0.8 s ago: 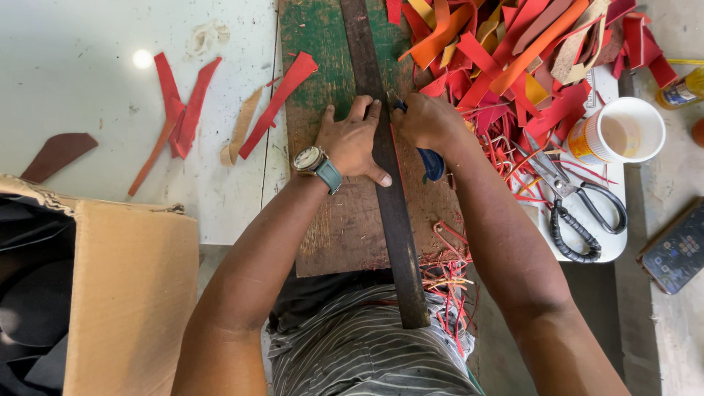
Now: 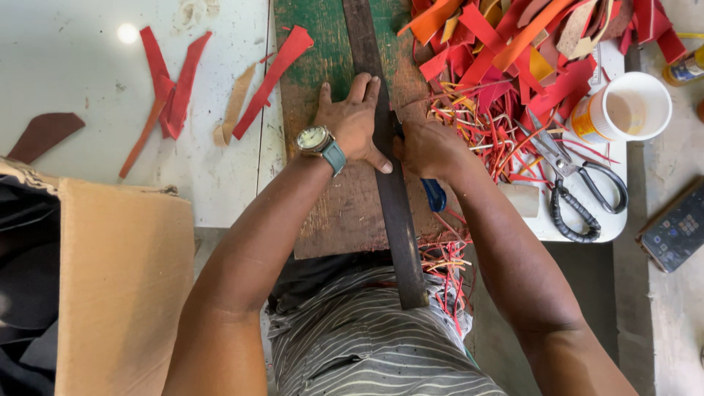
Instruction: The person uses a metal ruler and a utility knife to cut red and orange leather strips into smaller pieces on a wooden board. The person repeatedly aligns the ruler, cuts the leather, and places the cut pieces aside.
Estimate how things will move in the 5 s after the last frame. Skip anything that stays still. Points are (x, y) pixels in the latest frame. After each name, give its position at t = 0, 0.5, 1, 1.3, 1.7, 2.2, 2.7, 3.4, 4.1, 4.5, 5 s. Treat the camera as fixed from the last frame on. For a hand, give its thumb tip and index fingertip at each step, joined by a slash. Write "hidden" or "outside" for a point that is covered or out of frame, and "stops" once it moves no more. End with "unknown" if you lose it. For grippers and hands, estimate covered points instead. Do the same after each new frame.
blue utility knife: (425, 178) (436, 250) (421, 131) (419, 140) (426, 182) (448, 239) (417, 134) (436, 232) (420, 129) (414, 141) (431, 240)
right hand: (396, 143)/(414, 145) (410, 210)/(425, 210) (395, 88)/(406, 88) (392, 101)/(404, 91) (398, 146)/(414, 149) (425, 200)/(434, 193) (394, 95)/(408, 82) (410, 198)/(424, 197) (395, 95)/(408, 90) (389, 109)/(404, 108) (409, 203)/(420, 201)

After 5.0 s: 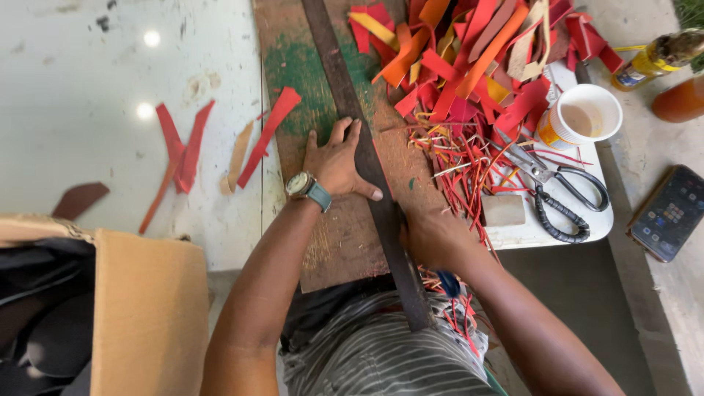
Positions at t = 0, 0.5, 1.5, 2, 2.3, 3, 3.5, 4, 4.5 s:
long dark metal ruler: (367, 157) (360, 158) (361, 154) (364, 159) (361, 154) (376, 128) (437, 123) (432, 140) (426, 135)
blue utility knife: (432, 262) (398, 171) (384, 140) (400, 149) (394, 157) (487, 284) (555, 276) (535, 278) (526, 276)
left hand: (378, 201)/(352, 117) (364, 209)/(349, 138) (368, 211)/(351, 141) (369, 212)/(352, 143) (367, 208)/(352, 141) (357, 174)/(343, 130) (365, 164)/(366, 162) (338, 173)/(328, 145) (347, 169)/(331, 138)
right hand: (405, 229)/(416, 226) (370, 149)/(396, 140) (364, 136)/(373, 122) (379, 149)/(386, 134) (385, 149)/(394, 138) (453, 287)/(449, 220) (532, 268)/(505, 213) (508, 277)/(486, 218) (496, 274)/(481, 211)

